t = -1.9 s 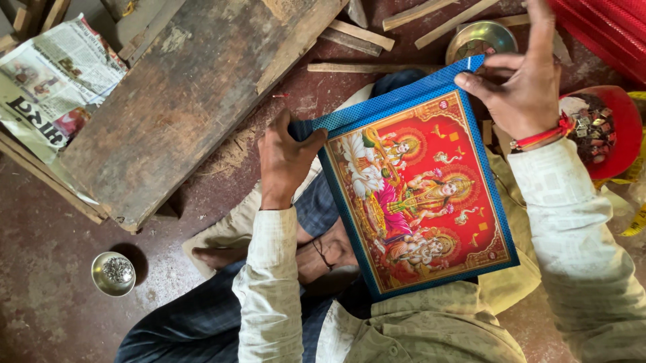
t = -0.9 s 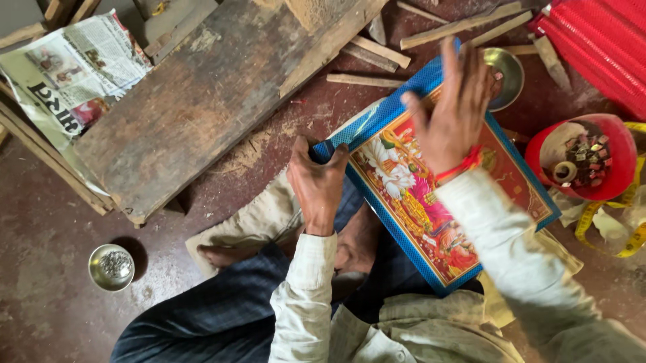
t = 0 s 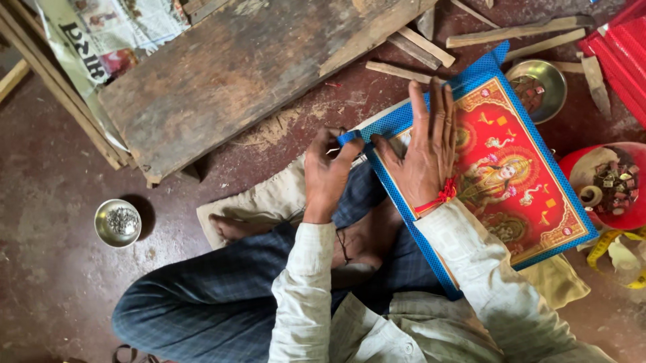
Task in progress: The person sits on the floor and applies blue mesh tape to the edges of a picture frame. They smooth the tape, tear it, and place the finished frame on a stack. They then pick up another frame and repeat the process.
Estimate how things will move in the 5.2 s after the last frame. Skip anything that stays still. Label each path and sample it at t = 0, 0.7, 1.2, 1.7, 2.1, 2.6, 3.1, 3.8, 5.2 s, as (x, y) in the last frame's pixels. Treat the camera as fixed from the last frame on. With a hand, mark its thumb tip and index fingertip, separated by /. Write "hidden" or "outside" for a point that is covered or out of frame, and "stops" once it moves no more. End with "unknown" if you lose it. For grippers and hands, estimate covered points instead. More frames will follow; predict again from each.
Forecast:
blue-edged deity picture frame: (481, 182) (474, 181) (472, 178) (464, 186) (463, 204) (471, 211) (474, 209) stops
blue tape roll: (348, 140) (335, 151) (335, 152) (335, 148) (368, 116) (372, 119) (361, 120) (363, 121) (359, 92)
left hand: (356, 141)/(349, 140) (338, 150)/(336, 149) (352, 150)/(338, 150) (354, 151)/(335, 149) (387, 127)/(368, 116) (373, 120)/(376, 104) (376, 126)/(352, 97) (315, 190)/(303, 177) (368, 145)/(369, 138)
right hand: (372, 138)/(418, 79) (357, 151)/(404, 87) (362, 141)/(416, 83) (486, 72)/(531, 46) (542, 105)/(560, 90) (399, 124)/(384, 74) (393, 133)/(363, 93) (368, 124)/(346, 99) (372, 117)/(343, 72)

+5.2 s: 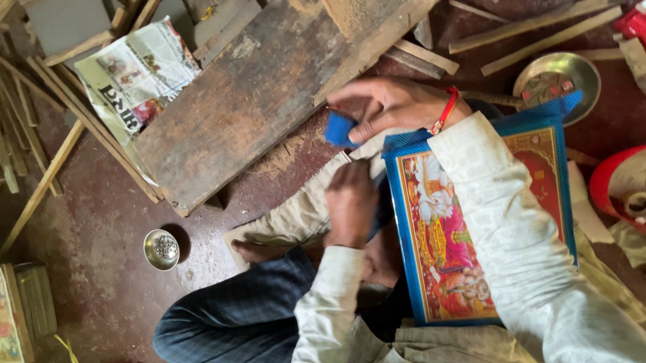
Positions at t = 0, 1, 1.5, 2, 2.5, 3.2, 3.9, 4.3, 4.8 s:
blue-edged deity picture frame: (479, 220) (479, 220) (489, 210) (474, 226) (456, 235) (457, 267) (484, 295) (477, 309) (495, 316)
blue tape roll: (340, 129) (218, 169) (204, 161) stops
left hand: (363, 171)/(363, 164) (232, 169)/(219, 163) (309, 179)/(306, 170) (373, 146)/(380, 155) (365, 180)/(363, 190) (352, 256)/(349, 255) (335, 284)/(272, 255) (328, 307)/(307, 271) (350, 298)/(354, 279)
right hand: (356, 150)/(327, 108) (341, 187)/(324, 130) (555, 144)/(585, 115) (539, 159)/(550, 139) (554, 131)/(536, 119) (552, 237)/(558, 208) (559, 274)/(617, 227) (536, 305)/(587, 264) (554, 306)/(601, 262)

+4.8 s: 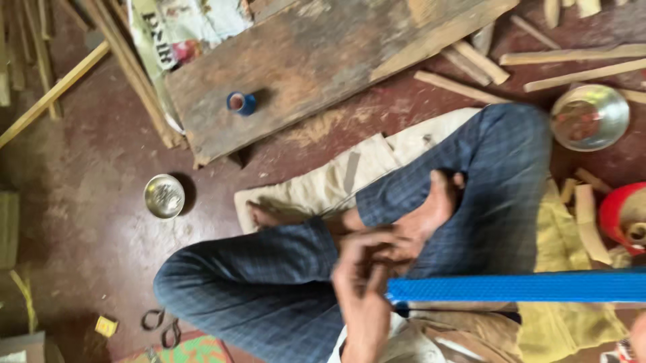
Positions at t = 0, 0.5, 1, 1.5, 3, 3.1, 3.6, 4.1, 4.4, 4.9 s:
blue-edged deity picture frame: (515, 290) (553, 274) (601, 278) outside outside outside outside (500, 222) (466, 210) (482, 173)
left hand: (377, 256)/(386, 235) (534, 284)/(473, 246) (570, 297)/(545, 217) (580, 273)/(571, 230) (620, 311)/(605, 268) outside/(609, 270) (540, 245)/(503, 157) (396, 182)/(356, 183) (383, 150)/(353, 166) (321, 134)/(319, 162)
right hand: (606, 268)/outside outside (628, 228)/outside outside (602, 293)/(595, 249) (613, 294)/(601, 249) (581, 196)/(550, 191) (519, 185)/(522, 173) (505, 263)/(507, 254) (577, 166)/(583, 143)

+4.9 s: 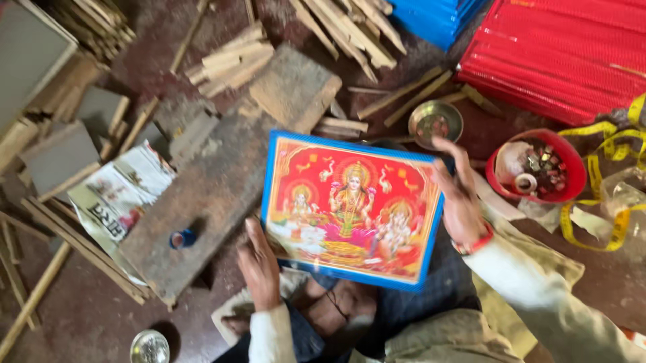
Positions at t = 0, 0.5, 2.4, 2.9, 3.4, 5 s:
blue-edged deity picture frame: (351, 210) (365, 200) outside hidden hidden hidden
left hand: (256, 223)/(269, 245) (279, 237)/(279, 228) (388, 26)/(393, 47) (282, 314)/(311, 318) outside outside
right hand: (442, 170)/(440, 151) (461, 142)/(437, 134) (395, 195)/(395, 190) (351, 188)/(354, 188) outside outside

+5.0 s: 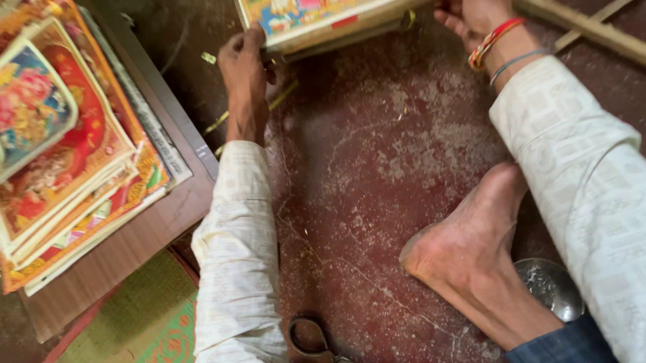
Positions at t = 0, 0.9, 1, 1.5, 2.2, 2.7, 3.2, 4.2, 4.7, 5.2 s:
white-bordered deity picture frame: (328, 12) (390, 266) (399, 272) (469, 309) outside outside outside outside outside outside
left hand: (254, 21)/(268, 38) (299, 320)/(299, 302) (298, 324)/(298, 306) (352, 329)/(358, 310) (555, 360)/(556, 351) (580, 353)/(571, 344) (594, 357)/(582, 348) (604, 361)/(591, 339) outside outside
right hand: outside (529, 330)/(509, 307) (536, 340)/(518, 312) outside outside outside outside outside outside outside

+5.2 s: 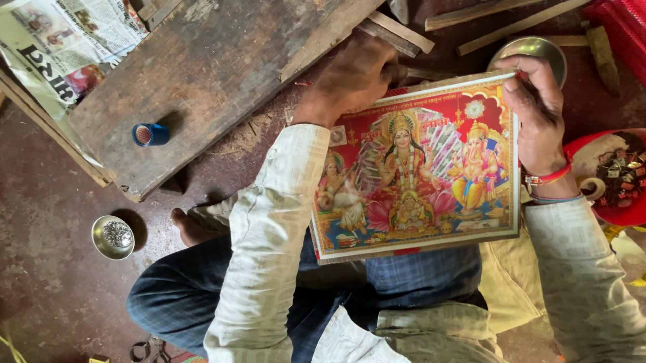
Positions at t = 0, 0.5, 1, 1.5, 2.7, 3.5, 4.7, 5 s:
white-bordered deity picture frame: (412, 167) (410, 166) (408, 168) (409, 182) (437, 185) (425, 172) stops
left hand: (407, 72)/(391, 71) (256, 105)/(243, 79) (311, 205)/(296, 178) (320, 223)/(306, 198) (317, 213)/(313, 188) (314, 205)/(313, 182) (340, 275)/(324, 257) (336, 272)/(326, 259)
right hand: (513, 80)/(505, 71) (513, 82)/(507, 68) (516, 80)/(511, 64) (517, 97)/(508, 75) (521, 90)/(510, 64) (528, 89)/(528, 55) (517, 250)/(534, 221) (519, 250)/(533, 225)

